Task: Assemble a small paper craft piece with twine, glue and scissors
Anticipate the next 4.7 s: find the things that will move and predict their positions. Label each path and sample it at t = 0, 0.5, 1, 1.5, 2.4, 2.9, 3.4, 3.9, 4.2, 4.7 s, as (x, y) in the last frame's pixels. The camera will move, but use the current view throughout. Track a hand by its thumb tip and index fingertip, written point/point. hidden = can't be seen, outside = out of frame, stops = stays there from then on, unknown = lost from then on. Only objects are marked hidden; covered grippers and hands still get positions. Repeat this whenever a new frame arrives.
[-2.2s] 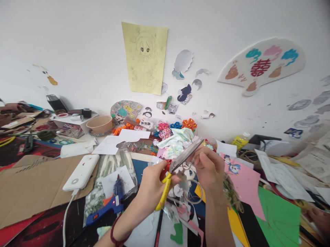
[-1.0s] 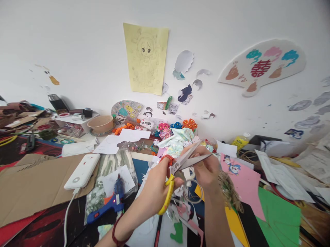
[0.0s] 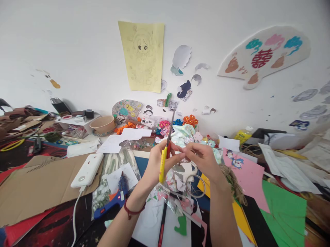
scissors with yellow and red handles: (168, 144) (167, 141) (166, 134) (156, 137) (154, 147) (153, 142) (156, 152) (162, 158) stops
small thin printed paper cutout: (185, 152) (181, 147) (185, 137) (183, 137) (184, 143) (194, 135) stops
left hand: (186, 155)/(177, 153) (178, 146)/(173, 147) (180, 140)/(172, 140) (174, 141)/(166, 144) (174, 147)/(165, 154) (160, 149)/(159, 138) (159, 163)/(155, 155) (166, 169)/(159, 162) (165, 169)/(160, 164) (162, 171)/(156, 168)
right hand: (183, 148)/(188, 161) (186, 150)/(182, 146) (193, 141)/(191, 131) (190, 142)/(191, 135) (192, 143)/(188, 139) (196, 145)/(190, 152) (199, 145)/(192, 138) (200, 146)/(194, 142) (198, 147)/(192, 144) (199, 147)/(193, 147)

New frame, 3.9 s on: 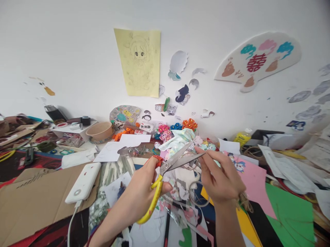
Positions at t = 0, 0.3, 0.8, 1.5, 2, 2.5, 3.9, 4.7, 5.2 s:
scissors with yellow and red handles: (163, 169) (165, 168) (166, 169) (165, 172) (156, 163) (170, 168) (161, 152) (165, 158) (166, 158)
small thin printed paper cutout: (197, 144) (196, 145) (196, 145) (195, 145) (193, 146) (195, 148) (183, 165) stops
left hand: (168, 181)/(161, 174) (168, 182)/(162, 175) (164, 183)/(158, 180) (166, 183)/(154, 187) (164, 169)/(164, 161) (182, 174)/(168, 152) (165, 164)/(160, 149) (170, 165)/(162, 157) (168, 165)/(160, 162)
right hand: (204, 155)/(198, 152) (202, 156)/(196, 155) (202, 157)/(196, 157) (202, 155)/(195, 154) (199, 152)/(194, 145) (196, 154)/(192, 150) (188, 156)/(185, 163) stops

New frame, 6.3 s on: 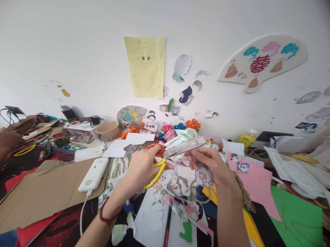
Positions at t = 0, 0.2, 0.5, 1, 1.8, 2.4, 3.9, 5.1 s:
scissors with yellow and red handles: (167, 154) (167, 154) (167, 154) (162, 148) (152, 134) (142, 136) (162, 161) (161, 163)
small thin printed paper cutout: (186, 157) (186, 156) (186, 156) (191, 146) (180, 152) (178, 151) (182, 164) (182, 163)
right hand: (191, 151)/(184, 155) (191, 151)/(185, 155) (191, 151)/(186, 156) (195, 144)/(190, 148) (187, 156)/(185, 148) (189, 154)/(187, 152) (195, 160)/(194, 159) (195, 159)/(195, 160)

